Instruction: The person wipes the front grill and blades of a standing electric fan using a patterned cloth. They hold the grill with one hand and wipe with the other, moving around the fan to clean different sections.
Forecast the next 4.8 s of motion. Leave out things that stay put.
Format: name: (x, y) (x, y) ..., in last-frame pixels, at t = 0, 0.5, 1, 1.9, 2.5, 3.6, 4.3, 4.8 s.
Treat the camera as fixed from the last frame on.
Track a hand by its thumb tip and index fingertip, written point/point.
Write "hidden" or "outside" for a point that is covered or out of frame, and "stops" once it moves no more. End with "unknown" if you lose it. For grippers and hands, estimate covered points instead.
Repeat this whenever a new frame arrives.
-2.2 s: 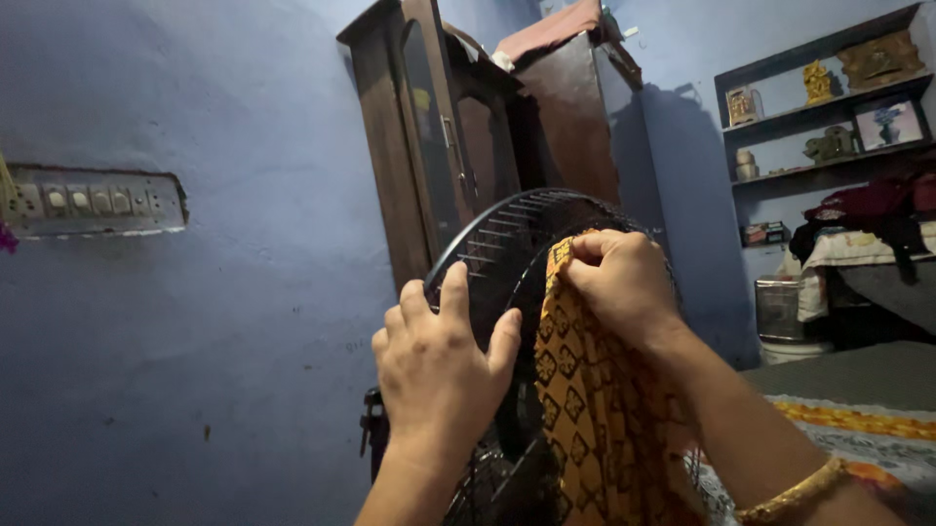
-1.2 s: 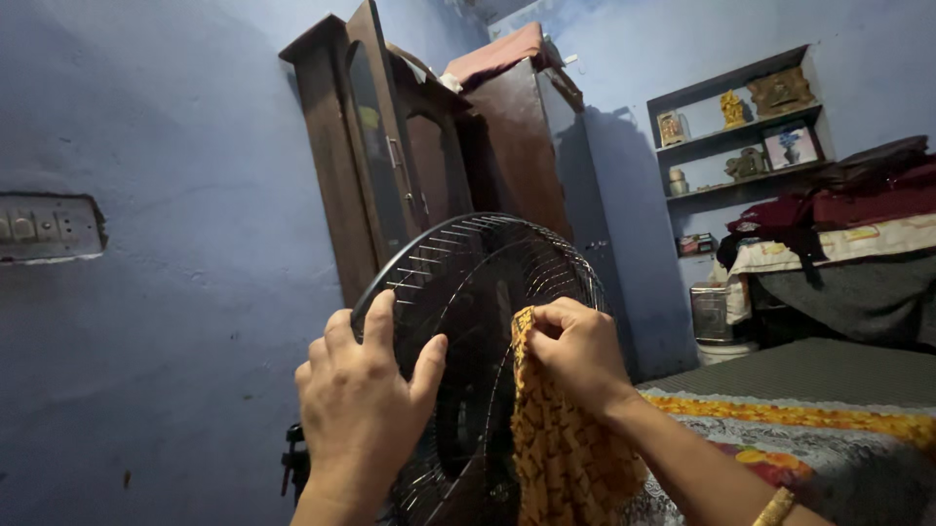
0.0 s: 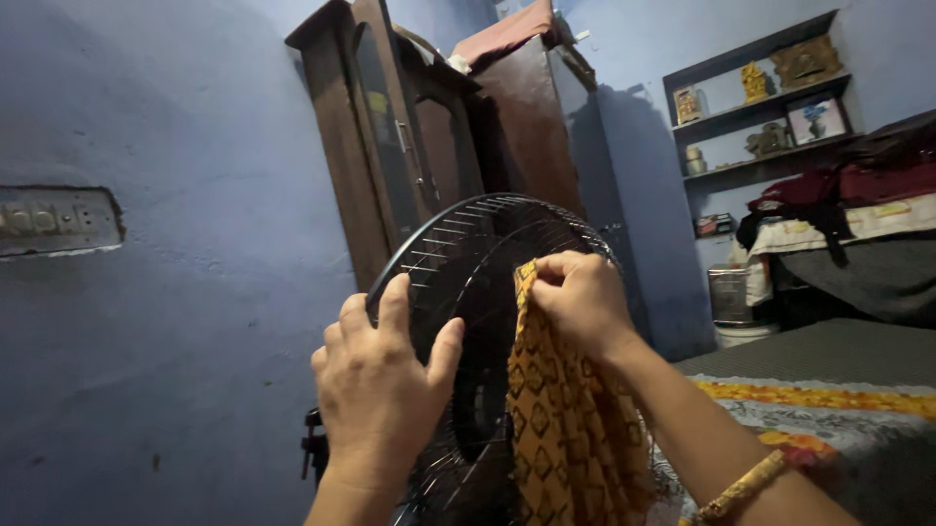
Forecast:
yellow patterned cloth: (570, 416) (582, 423) (593, 401) (593, 430) (592, 428) (578, 429) (573, 411) (583, 430)
right hand: (534, 280)/(529, 270) (548, 307)/(541, 294) (549, 256)/(543, 256) (547, 291)/(538, 286) (549, 310)/(544, 300) (542, 320)/(538, 307) (529, 269)/(528, 259) (541, 300)/(542, 291)

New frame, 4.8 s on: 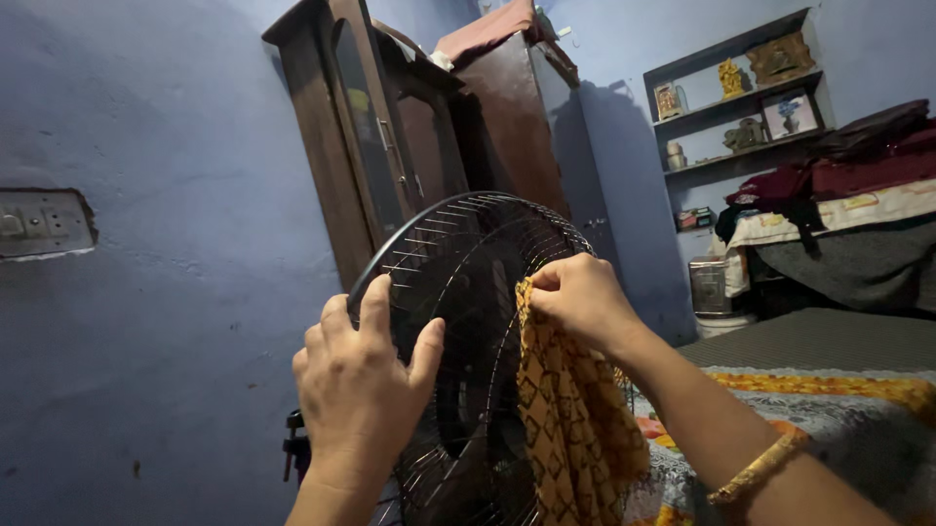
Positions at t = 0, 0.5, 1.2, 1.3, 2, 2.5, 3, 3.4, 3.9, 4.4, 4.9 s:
yellow patterned cloth: (575, 416) (578, 419) (597, 412) (596, 416) (576, 476) (540, 503) (535, 511) (526, 520) (550, 505) (560, 473) (534, 465)
right hand: (532, 291)/(532, 282) (543, 306)/(540, 301) (549, 281)/(548, 277) (546, 288)/(544, 282) (498, 366)/(495, 357) (475, 424)/(483, 409) (480, 442)/(482, 435) (506, 453)/(480, 426) (527, 445)/(529, 435) (517, 350)/(516, 343) (480, 313)/(467, 280)

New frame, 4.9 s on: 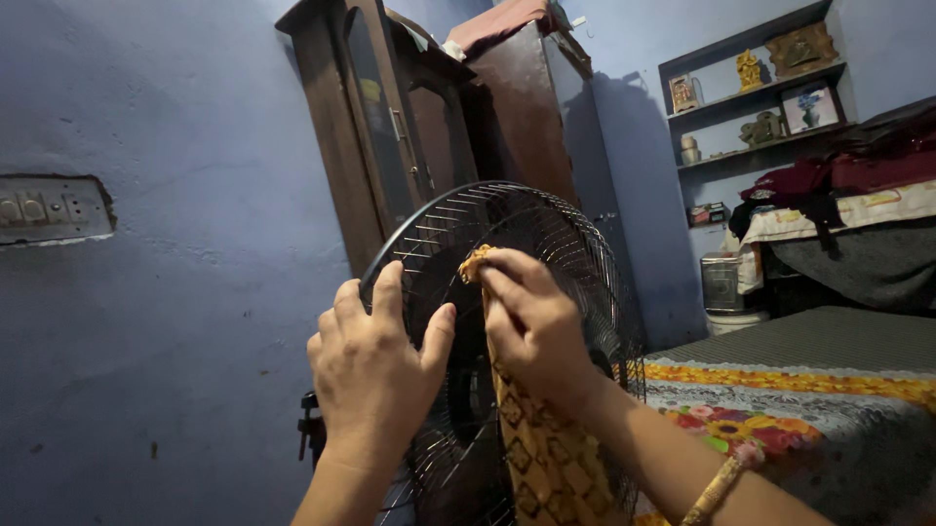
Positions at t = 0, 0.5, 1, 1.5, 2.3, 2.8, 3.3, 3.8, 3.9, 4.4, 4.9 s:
yellow patterned cloth: (547, 446) (554, 456) (589, 449) (596, 432) (600, 457) (588, 477) (576, 483) outside outside outside outside
left hand: (447, 313)/(386, 263) (447, 313)/(384, 264) (441, 315)/(381, 266) (443, 312)/(383, 265) (448, 314)/(388, 267) (450, 316)/(390, 268) (456, 318)/(396, 270) (477, 363)/(424, 290) (477, 370)/(427, 298) (504, 415)/(472, 353) (496, 479)/(463, 433)
right hand: (496, 297)/(483, 263) (521, 359)/(511, 311) (571, 370)/(567, 355) (570, 334)/(559, 296) (577, 375)/(592, 360) (572, 386)/(590, 357) (566, 474)/(574, 443) outside/(580, 509) outside/(572, 525) outside outside

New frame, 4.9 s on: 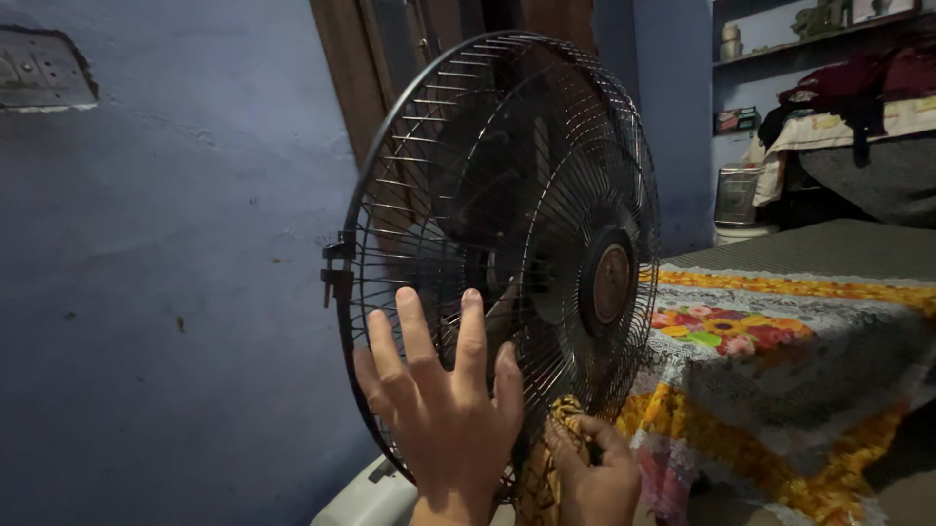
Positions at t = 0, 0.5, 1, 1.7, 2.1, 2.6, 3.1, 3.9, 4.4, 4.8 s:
yellow patterned cloth: (548, 460) (529, 490) (514, 504) outside (570, 487) (536, 504) (515, 525) (561, 500) (551, 519) (537, 525)
left hand: (500, 343)/(468, 295) (498, 345)/(466, 305) (494, 346)/(462, 308) (493, 348)/(470, 307) (490, 352)/(469, 311) (488, 348)/(464, 315) (489, 349)/(465, 327) (485, 353)/(466, 326) stops
right hand: (557, 438)/(570, 422) (568, 429)/(555, 421) (536, 448)/(544, 455) (556, 461)/(547, 458) (592, 435)/(588, 433) (568, 419)/(561, 425) (547, 464)/(541, 461) (578, 433)/(582, 427) (572, 426)/(582, 423) (575, 438)/(567, 429)

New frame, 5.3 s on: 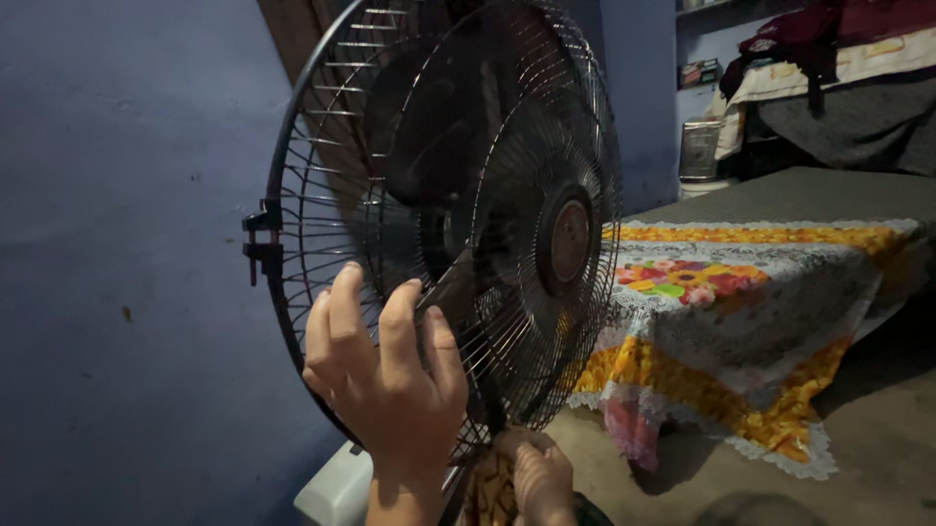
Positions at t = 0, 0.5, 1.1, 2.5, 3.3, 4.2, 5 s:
yellow patterned cloth: (491, 484) (511, 444) (509, 452) (532, 404) (537, 435) (544, 422) (590, 398)
left hand: (427, 313)/(408, 286) (424, 316)/(407, 288) (425, 314)/(406, 288) (424, 322)/(406, 289) (423, 321)/(406, 294) (445, 337)/(424, 303) (559, 398)/(557, 366)
right hand: (507, 442)/(506, 435) (527, 361)/(542, 354) (509, 363)/(527, 360) (529, 334)/(538, 324) (551, 382)/(551, 373) (578, 351)/(578, 331) (607, 309)/(599, 293)

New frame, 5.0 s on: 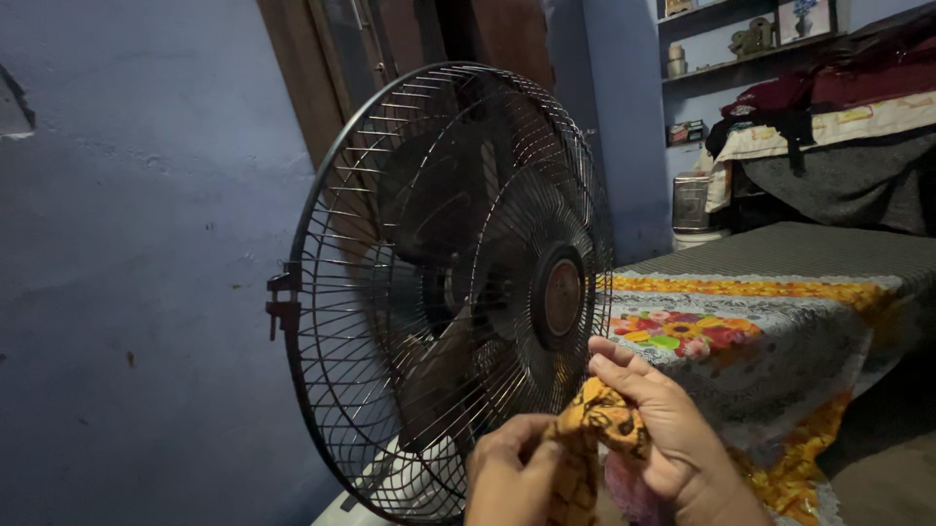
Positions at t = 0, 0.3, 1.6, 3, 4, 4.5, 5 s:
yellow patterned cloth: (588, 446) (579, 456) (549, 477) (543, 496) (538, 489) (510, 473) (566, 387)
left hand: (558, 446)/(556, 413) (531, 404)/(542, 398) (460, 360)/(423, 324) (457, 355)/(426, 325) (455, 356)/(431, 341) (452, 355)/(430, 337) (447, 360)/(424, 335)
right hand: (603, 358)/(595, 342) (593, 386)/(580, 402) (544, 429)/(542, 411) (538, 431)/(530, 439) (531, 420)/(551, 425) (531, 420)/(522, 415) (567, 272)/(559, 278)

